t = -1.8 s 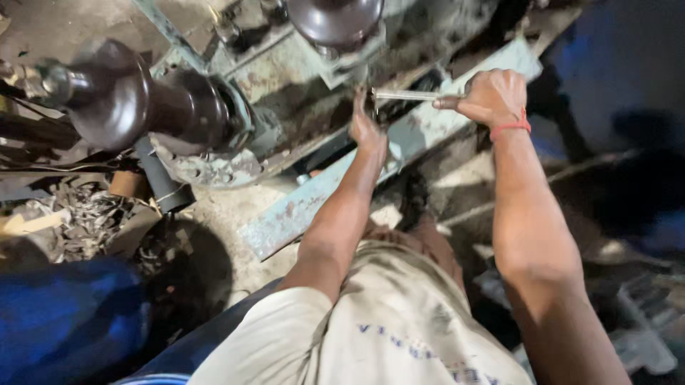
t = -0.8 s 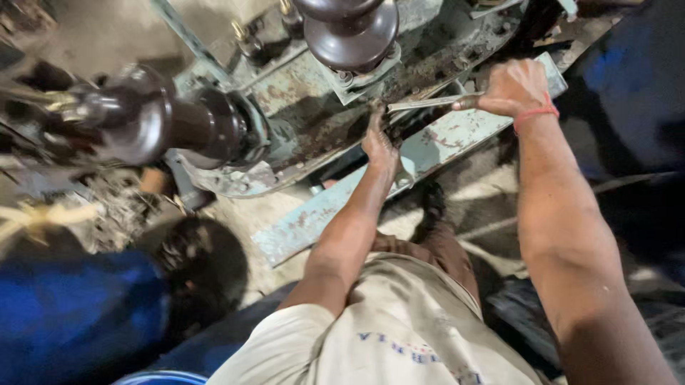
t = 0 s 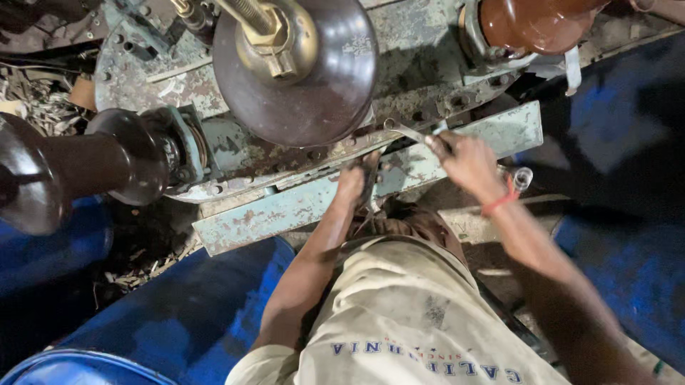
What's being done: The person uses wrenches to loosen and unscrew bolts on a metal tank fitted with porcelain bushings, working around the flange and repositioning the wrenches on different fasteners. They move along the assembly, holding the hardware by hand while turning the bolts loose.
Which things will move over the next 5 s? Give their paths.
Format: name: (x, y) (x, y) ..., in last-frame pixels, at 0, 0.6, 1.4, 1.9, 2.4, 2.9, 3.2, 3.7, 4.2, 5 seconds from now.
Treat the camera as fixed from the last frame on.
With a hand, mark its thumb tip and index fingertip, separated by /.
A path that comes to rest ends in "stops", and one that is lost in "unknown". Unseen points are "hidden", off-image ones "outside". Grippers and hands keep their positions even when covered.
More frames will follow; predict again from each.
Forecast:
long double-ended ring spanner: (449, 151) (399, 186) (445, 158) (431, 172) (485, 104) (489, 126) (418, 185) (484, 123) (492, 111) (470, 149)
short open-ended wrench: (375, 187) (393, 177) (406, 176) (414, 175) (394, 170) (405, 173) stops
left hand: (373, 157)/(377, 152) (397, 141)/(404, 136) (400, 143)/(406, 138) (404, 144)/(409, 140) (394, 136)/(398, 129) (398, 141)/(403, 132) stops
right hand: (427, 145)/(433, 143) (410, 181)/(413, 154) (427, 149)/(424, 140) (415, 157)/(416, 145) (453, 114)/(460, 113) (451, 125)/(458, 126) (417, 152)/(409, 144) (452, 124)/(454, 128) (465, 122)/(471, 124) (446, 156)/(445, 132)

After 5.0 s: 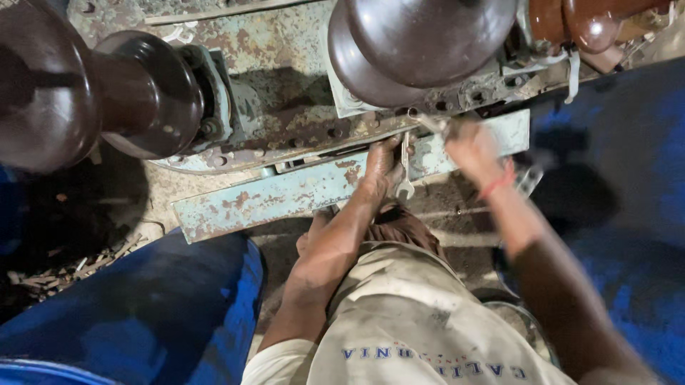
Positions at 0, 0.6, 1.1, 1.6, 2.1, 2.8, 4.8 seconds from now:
long double-ended ring spanner: (467, 144) (480, 124) (489, 117) (452, 155) (393, 178) (414, 181) (410, 177)
right hand: (444, 150)/(443, 127) (447, 116)/(457, 131) (463, 119)/(469, 122) (438, 149)/(428, 136) (417, 159)/(411, 149) (430, 172)/(427, 141) (419, 154)/(414, 148)

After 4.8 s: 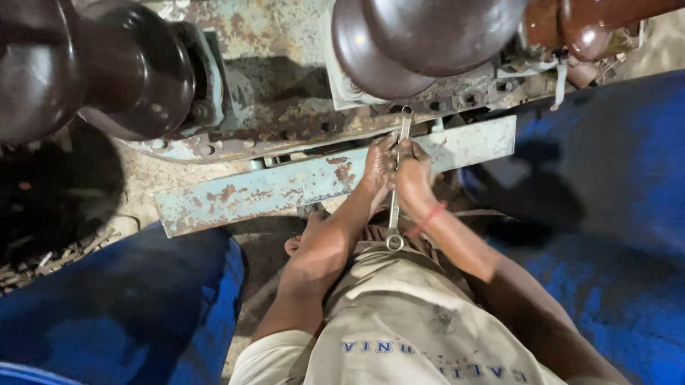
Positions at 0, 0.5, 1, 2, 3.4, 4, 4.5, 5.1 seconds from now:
long double-ended ring spanner: (399, 176) (469, 105) (433, 159) (384, 177) (423, 158) (435, 134) (382, 171) (430, 138)
short open-ended wrench: (390, 171) (396, 161) (391, 162) hidden (383, 160) (377, 156) hidden hidden
left hand: (397, 131)/(403, 133) (389, 119)/(394, 118) (384, 107)/(380, 111) (373, 103)/(378, 109) (371, 97)/(372, 97) (371, 93)/(369, 92) (369, 99)/(377, 105) (368, 99)/(372, 96)
right hand: (409, 154)/(404, 148) (433, 110)/(436, 110) (441, 188)/(439, 182) (385, 199)/(379, 190) (425, 169)/(420, 174) (452, 137)/(444, 143) (386, 186)/(375, 185) (451, 148)/(440, 149)

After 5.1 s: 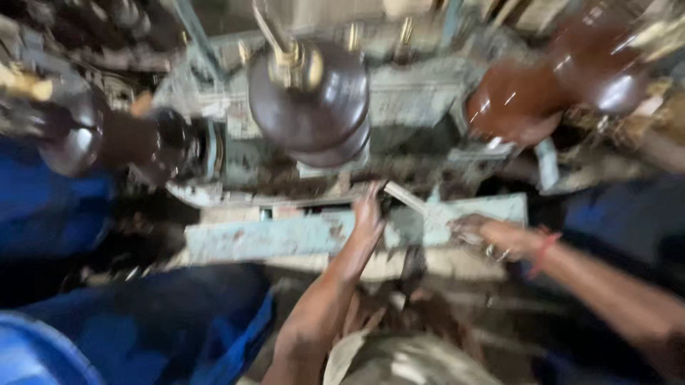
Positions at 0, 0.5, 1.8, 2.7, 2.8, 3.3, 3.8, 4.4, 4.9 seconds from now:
long double-ended ring spanner: (440, 218) (381, 269) (498, 192) (488, 217) (439, 234) (480, 219) (500, 196) (485, 215) (499, 200)
short open-ended wrench: hidden hidden (408, 219) (421, 225) (423, 224) (425, 221) (426, 221) (427, 210) (427, 214)
left hand: (377, 178)/(383, 176) (381, 215)/(383, 207) (413, 192)/(420, 192) (424, 183)/(426, 185) (425, 180)/(426, 191) (431, 173)/(425, 177) (427, 170)/(421, 176) (432, 167)/(430, 175) (436, 169)/(435, 172)
right hand: (459, 230)/(452, 230) (379, 295)/(367, 307) (476, 189)/(492, 192) (453, 202)/(463, 203) (440, 209)/(443, 208) (448, 195)/(455, 201) (464, 187)/(472, 184) (455, 198)/(461, 196) (461, 192)/(472, 194)

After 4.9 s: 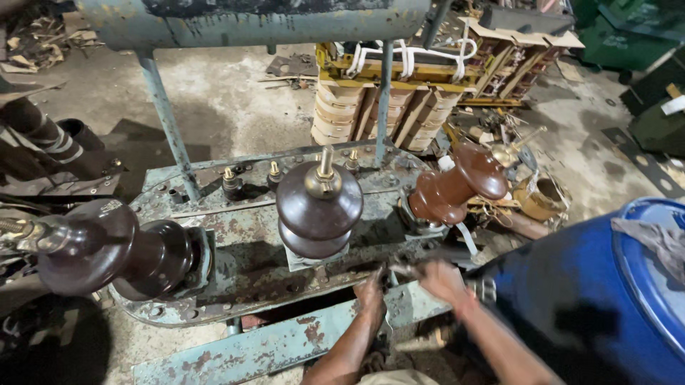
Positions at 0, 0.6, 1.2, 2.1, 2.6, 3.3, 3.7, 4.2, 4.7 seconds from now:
long double-ended ring spanner: (439, 280) (429, 337) (426, 297) (411, 304) (419, 303) (426, 309) (437, 286) (439, 285) (393, 322)
short open-ended wrench: (384, 305) (389, 301) (395, 313) (388, 320) (389, 316) (364, 319) (368, 312) (384, 318) (379, 320)
left hand: (383, 262)/(383, 265) (375, 274)/(385, 273) (379, 279)/(381, 277) (372, 281)/(373, 279) (368, 278)/(372, 279) (368, 297)/(371, 298) (370, 293)/(375, 291) (372, 283)/(378, 280) (371, 270)/(372, 279)
right hand: (409, 278)/(417, 279) (428, 328)/(425, 339) (418, 296)/(426, 301) (406, 306)/(416, 310) (414, 300)/(420, 305) (418, 303)/(416, 311) (417, 285)/(419, 290) (425, 283)/(432, 288) (394, 323)/(388, 325)

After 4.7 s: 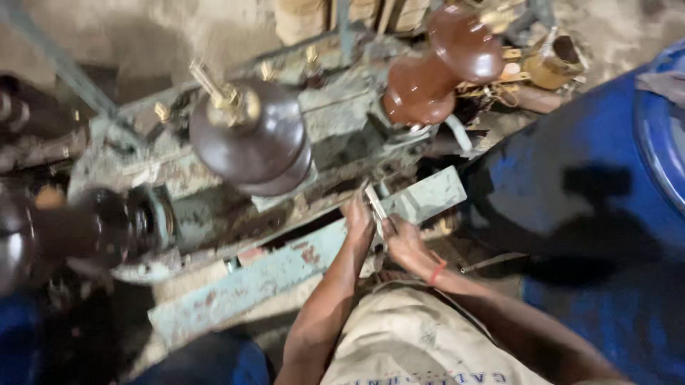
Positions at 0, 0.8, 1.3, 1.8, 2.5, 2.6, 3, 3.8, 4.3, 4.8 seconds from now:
long double-ended ring spanner: (387, 228) (413, 162) (416, 163) (420, 202) (408, 175) (413, 174) (386, 233) (379, 238) (423, 183) (428, 187)
short open-ended wrench: (376, 227) (367, 222) (369, 220) (367, 217) (350, 225) (353, 219) (357, 225) (365, 223) (371, 222) (378, 217)
left hand: (361, 180)/(363, 189) (354, 178)/(360, 180) (353, 180)/(361, 181) (348, 176)/(353, 175) (337, 174)/(343, 173) (340, 169)/(346, 168) (340, 172)/(348, 173) (348, 168)/(355, 167) (356, 171)/(358, 176) (365, 161)/(369, 172)
right hand: (388, 229)/(384, 231) (405, 168)/(418, 164) (408, 165)/(421, 162) (411, 208)/(437, 209) (414, 180)/(441, 176) (422, 180)/(451, 167) (383, 254)/(402, 256) (382, 253)/(387, 257) (420, 191)/(451, 189) (422, 199)/(455, 203)

